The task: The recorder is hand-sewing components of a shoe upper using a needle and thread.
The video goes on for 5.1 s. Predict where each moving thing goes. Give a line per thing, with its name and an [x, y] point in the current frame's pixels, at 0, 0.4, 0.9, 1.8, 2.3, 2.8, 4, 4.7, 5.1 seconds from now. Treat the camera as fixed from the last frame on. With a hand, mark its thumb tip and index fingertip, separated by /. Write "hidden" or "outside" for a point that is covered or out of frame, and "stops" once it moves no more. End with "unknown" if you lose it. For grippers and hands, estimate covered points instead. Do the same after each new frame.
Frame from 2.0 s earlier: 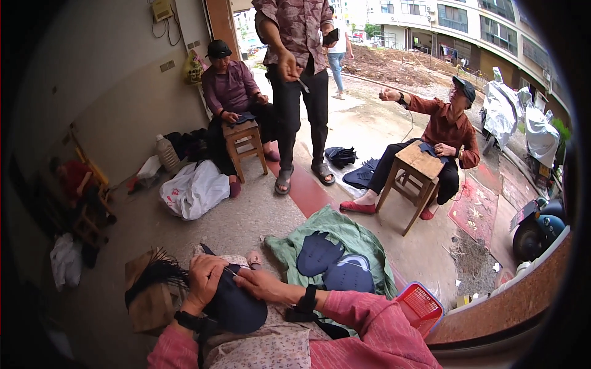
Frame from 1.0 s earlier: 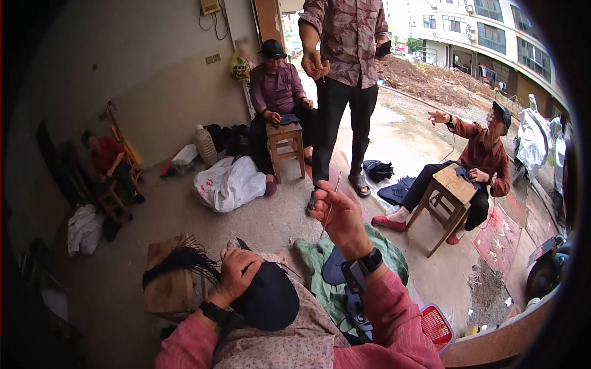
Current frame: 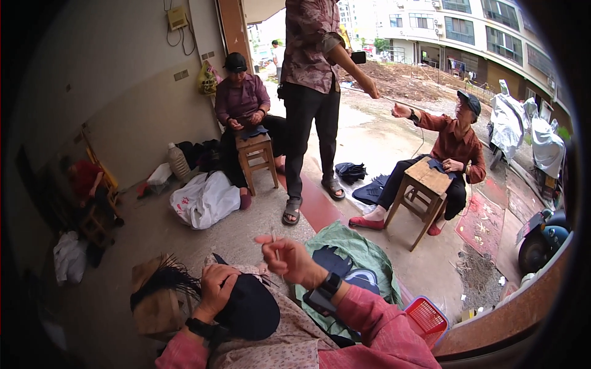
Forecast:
navy fabric shoe upper: [249, 304] [248, 309] [243, 310] [242, 309] [236, 310] [240, 305] [247, 300] [237, 294] [237, 290]
large metal needle: [274, 244] [246, 273] [233, 276] [223, 254] [215, 258] [221, 259] [233, 258] [229, 258] [236, 258]
left hand: [236, 276]/[237, 275] [235, 276]/[236, 275] [231, 271]/[234, 272] [221, 256]/[224, 249] [214, 257]/[211, 243] [206, 250]/[214, 243] [223, 247]/[225, 250] [226, 251]/[231, 254] [225, 248]/[230, 254]
right hand: [274, 245]/[257, 240] [249, 272]/[243, 278] [241, 282]/[238, 291] [241, 271]/[236, 280] [233, 274]/[230, 277] [238, 273]/[232, 276] [243, 266]/[237, 270] [229, 267]/[226, 267] [244, 266]/[241, 267]

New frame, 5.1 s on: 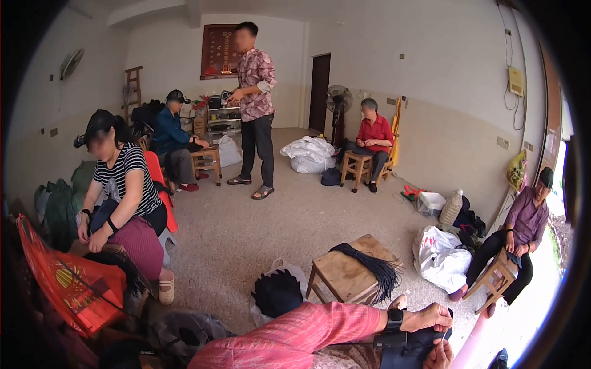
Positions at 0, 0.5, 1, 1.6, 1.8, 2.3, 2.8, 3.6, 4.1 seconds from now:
navy fabric shoe upper: [414, 349] [416, 352] [409, 357] [419, 353] [421, 353] [426, 349] [426, 349] [421, 351] [426, 346]
clear plastic bag with dark contents: [187, 333] [187, 333] [187, 333] [187, 333] [187, 333] [187, 333] [208, 347] [204, 331] [201, 326]
left hand: [452, 322]/[446, 328] [450, 334]/[446, 333] [450, 332]/[444, 334] [380, 330]/[380, 335] [320, 338]/[318, 341] [209, 309]/[209, 309] [218, 342]/[210, 345] [240, 367]/[239, 367] [247, 365]/[249, 363]
right hand: [439, 345]/[437, 343] [445, 345]/[440, 345] [437, 348]/[434, 345] [447, 351]/[441, 352] [449, 353]/[446, 351] [453, 348]/[451, 345] [454, 349]/[452, 347] [448, 350]/[452, 342] [440, 357]/[450, 346]

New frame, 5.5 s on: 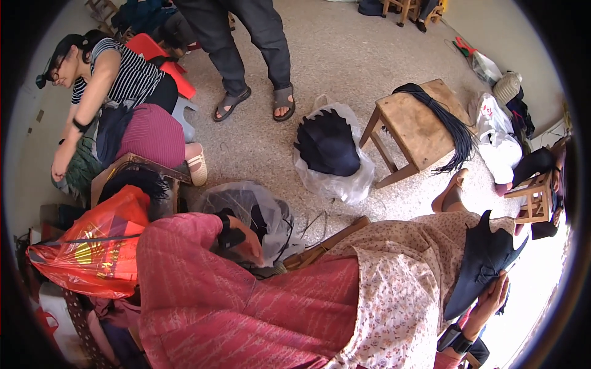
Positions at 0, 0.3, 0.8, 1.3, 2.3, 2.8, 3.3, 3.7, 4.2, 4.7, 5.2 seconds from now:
navy fabric shoe upper: [481, 263] [480, 261] [477, 261] [476, 262] [481, 260] [480, 262] [479, 263] [477, 263] [475, 266] [473, 265] [467, 264]
large metal needle: hidden hidden [499, 271] [500, 272] hidden hidden hidden hidden [494, 281] [504, 260] [511, 241]
clear plastic bag with dark contents: [251, 220] [250, 219] [250, 207] [238, 204] [240, 185] [257, 192] [248, 190] [243, 179] stops
left hand: [259, 251]/[261, 258] [238, 223]/[238, 220] [236, 189]/[231, 185] [217, 145]/[219, 149] [208, 81]/[206, 77] [253, 183]/[241, 184] [296, 227]/[302, 194] [296, 201]/[291, 195] [421, 136]/[418, 140] [441, 131]/[441, 125] [428, 125]/[430, 117]
right hand: [504, 279]/[503, 273] [504, 277]/[500, 273] [500, 271]/[493, 272] [500, 269]/[493, 271] [506, 273]/[502, 268] [504, 276]/[501, 270] [504, 276]/[501, 270] [502, 276]/[497, 272] [501, 287]/[495, 283] [499, 289]/[494, 285] [507, 247]/[508, 243]

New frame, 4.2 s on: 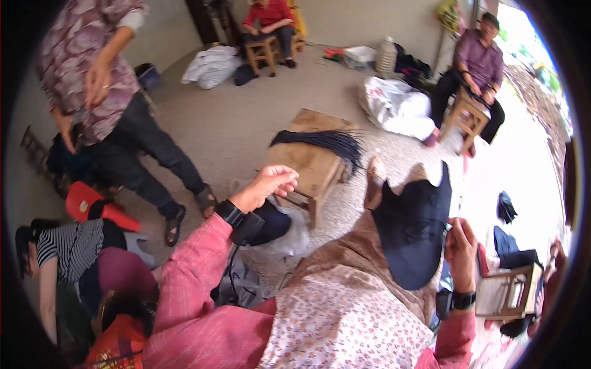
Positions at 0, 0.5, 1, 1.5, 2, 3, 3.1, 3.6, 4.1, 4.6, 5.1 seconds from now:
navy fabric shoe upper: [413, 231] [412, 231] [411, 234] [397, 241] [394, 251] [394, 243] stops
large metal needle: [447, 224] [445, 201] [441, 180] [429, 196] [421, 224] [421, 224] [428, 220] [432, 243] [430, 245] [429, 243] [436, 237]
clear plastic bag with dark contents: [242, 281] [242, 281] [242, 281] [242, 281] [201, 301] [228, 294] [228, 294] hidden hidden hidden hidden
left hand: [293, 174]/[296, 178] [323, 151]/[321, 146] [314, 154]/[311, 146] [253, 261]/[247, 254] [233, 297]/[227, 302] [238, 244]/[241, 245] [258, 222]/[259, 222] [307, 154]/[309, 147] [303, 150]/[303, 150] [304, 149]/[302, 148] [280, 62]/[281, 58]
right hand: [460, 222]/[451, 224] [461, 224]/[454, 225] [440, 188]/[441, 183] [429, 206]/[427, 210] [427, 237]/[426, 231] [423, 235]/[422, 234] [428, 234]/[425, 233] [437, 248]/[434, 250] [430, 255]/[428, 255] [428, 255]/[425, 254] [433, 249]/[430, 246]

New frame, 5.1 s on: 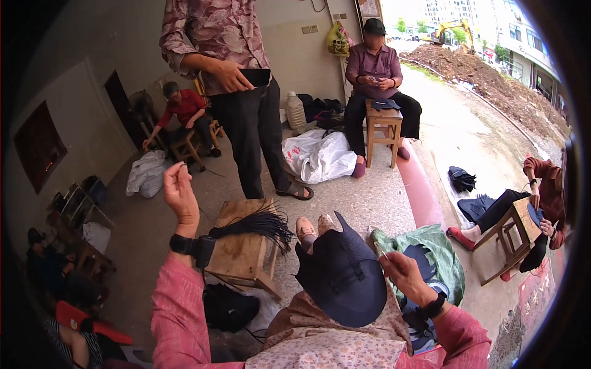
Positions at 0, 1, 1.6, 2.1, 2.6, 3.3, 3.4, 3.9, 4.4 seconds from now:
large metal needle: [381, 251] [450, 217] [429, 241] [415, 255] [417, 252] [410, 302] [408, 310] [410, 301] [362, 253]
single black cord: [211, 173] [379, 257] [370, 259] [355, 275] [354, 273] [306, 287] [298, 297] [337, 326] [344, 327]
left hand: [182, 166]/[182, 162] [310, 279]/[310, 279] [316, 269]/[310, 276] [309, 264]/[306, 283] [320, 260]/[317, 246] [255, 269]/[255, 273] [245, 282]/[244, 289] [302, 269]/[297, 262] [332, 246]/[323, 233]
right hand: [383, 263]/[381, 262] [443, 230]/[440, 236] [428, 247]/[427, 251] [416, 260]/[415, 264] [418, 257]/[416, 262] [430, 298]/[428, 302] [422, 311]/[416, 312] [414, 304]/[413, 303] [377, 259]/[374, 254]

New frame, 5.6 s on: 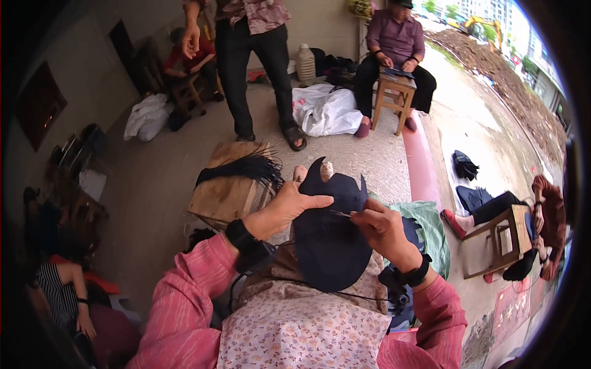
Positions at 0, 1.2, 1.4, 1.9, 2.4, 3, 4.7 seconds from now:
navy fabric shoe upper: [331, 231] [358, 216] [355, 217] [339, 221] [333, 214] [331, 211] [335, 217]
large metal needle: [341, 214] [364, 200] [360, 202] [346, 209] stops
clear plastic bag with dark contents: hidden [203, 328] [185, 319] [189, 317] [171, 314] [169, 311] [177, 291]
single black cord: [323, 291] [304, 270] [303, 270] hidden hidden hidden hidden
left hand: [332, 199]/[331, 185] [172, 309]/[165, 306] [124, 272]/[114, 269] [126, 263]/[117, 258] [210, 348]/[218, 346] [218, 322]/[211, 313] [134, 288]/[132, 287]
right hand: [359, 222]/[356, 220] [378, 205]/[376, 209] [375, 206]/[374, 210] [361, 215]/[363, 220] [358, 216]/[359, 217] [357, 217]/[356, 217] [358, 214]/[362, 215]

